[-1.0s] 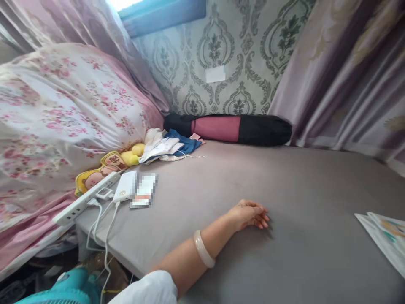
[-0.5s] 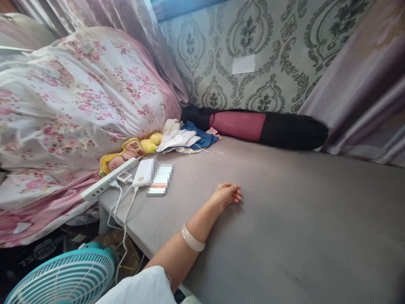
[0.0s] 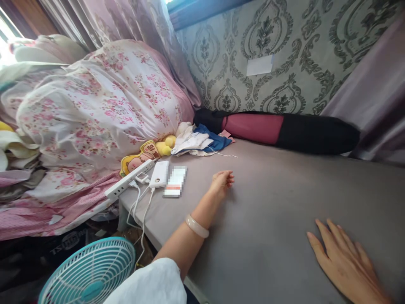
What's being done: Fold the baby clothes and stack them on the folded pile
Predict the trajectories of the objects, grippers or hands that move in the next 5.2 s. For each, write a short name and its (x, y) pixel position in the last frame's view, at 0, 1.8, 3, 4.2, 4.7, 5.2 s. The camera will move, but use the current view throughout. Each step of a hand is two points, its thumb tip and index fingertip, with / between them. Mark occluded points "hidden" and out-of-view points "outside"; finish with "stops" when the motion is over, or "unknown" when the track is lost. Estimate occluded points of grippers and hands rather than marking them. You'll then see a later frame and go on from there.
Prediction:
white baby shirt with blue trim: (191, 144) (243, 155) (277, 200) (320, 188) (320, 173) (310, 164)
left hand: (230, 173)/(231, 172) (225, 126)/(228, 127) (283, 170)/(276, 165) (276, 128)/(273, 126) unknown
right hand: (311, 238)/(316, 223) (312, 235)/(315, 223) (301, 178)/(299, 178) outside outside outside

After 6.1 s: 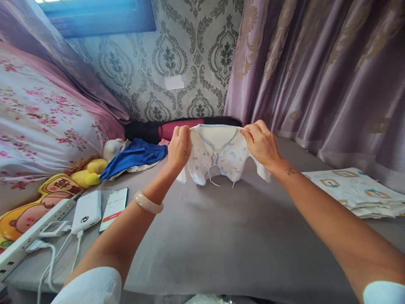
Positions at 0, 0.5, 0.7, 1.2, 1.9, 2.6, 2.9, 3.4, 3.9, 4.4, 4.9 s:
white baby shirt with blue trim: (218, 155) (217, 206) (217, 201) (217, 199) (217, 188) (216, 185) (217, 185) (217, 186) (217, 186) (216, 183) (215, 183)
left hand: (189, 133)/(192, 132) (184, 152)/(184, 156) (189, 168)/(191, 170) (198, 167)/(198, 168) (197, 164)/(195, 163) (181, 189)/(181, 186) (174, 177)/(176, 178) (168, 165)/(168, 170) (168, 166)/(166, 168) (179, 198)/(175, 192) (183, 203)/(185, 196)
right hand: (242, 130)/(242, 134) (239, 147)/(241, 154) (230, 164)/(231, 167) (227, 167)/(229, 170) (229, 162)/(231, 164) (254, 171)/(256, 173) (259, 165)/(260, 164) (260, 164)/(259, 163) (260, 163)/(262, 164) (256, 198)/(250, 188) (250, 201)/(244, 190)

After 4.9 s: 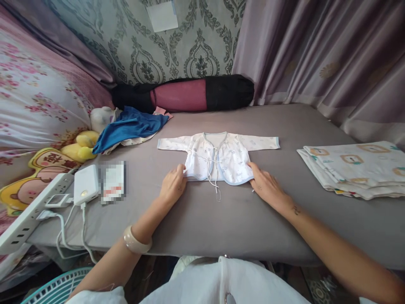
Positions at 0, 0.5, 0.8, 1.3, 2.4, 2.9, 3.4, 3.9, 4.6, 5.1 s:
left hand: (183, 178)/(185, 171) (179, 180)/(181, 174) (199, 173)/(201, 171) (208, 171)/(206, 171) (212, 164)/(213, 163) (215, 168)/(214, 166) (208, 164)/(209, 168) (214, 166)/(213, 167) (216, 168)/(214, 169) (216, 169)/(214, 170)
right hand: (255, 178)/(249, 166) (261, 181)/(254, 173) (238, 171)/(235, 175) (224, 169)/(223, 168) (217, 170)/(212, 170) (233, 168)/(234, 157) (220, 143)/(219, 149) (215, 145)/(215, 147) (223, 146)/(218, 145) (222, 141)/(218, 140)

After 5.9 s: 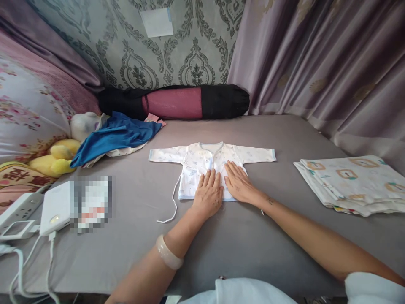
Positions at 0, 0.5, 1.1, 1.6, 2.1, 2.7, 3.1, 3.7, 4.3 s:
right hand: (226, 178)/(224, 166) (221, 146)/(219, 144) (224, 141)/(222, 143) (197, 145)/(196, 145) (202, 147)/(197, 142) (222, 177)/(224, 164) (221, 199)/(214, 184) (232, 235)/(216, 215) (246, 207)/(232, 203)

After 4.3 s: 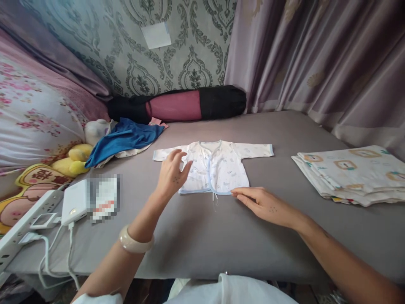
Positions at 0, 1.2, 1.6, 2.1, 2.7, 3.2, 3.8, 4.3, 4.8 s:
left hand: (190, 162)/(187, 155) (239, 155)/(234, 146) (239, 155)/(234, 146) (240, 156)/(235, 145) (238, 157)/(235, 143) (232, 156)/(233, 144) (206, 151)/(208, 148) (207, 147)/(205, 142) (208, 153)/(210, 148)

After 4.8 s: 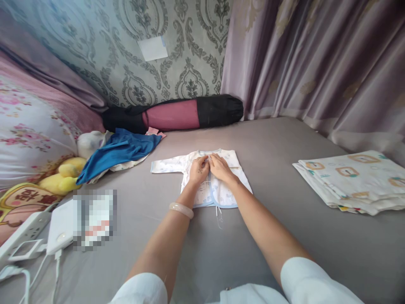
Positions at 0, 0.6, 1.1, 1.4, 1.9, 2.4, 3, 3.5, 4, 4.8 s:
left hand: (207, 163)/(209, 157) (208, 162)/(209, 158) (208, 163)/(210, 158) (208, 163)/(208, 160) (199, 160)/(200, 154) (195, 157)/(194, 153) (158, 164)/(152, 163) (155, 162)/(155, 163) (156, 147)/(156, 147) (193, 150)/(194, 155)
right hand: (210, 161)/(207, 156) (222, 159)/(229, 151) (220, 156)/(224, 150) (214, 156)/(218, 151) (203, 156)/(204, 150) (200, 160)/(201, 152) (187, 163)/(191, 154) (187, 164)/(190, 154) (187, 164)/(188, 155) (222, 157)/(215, 154)

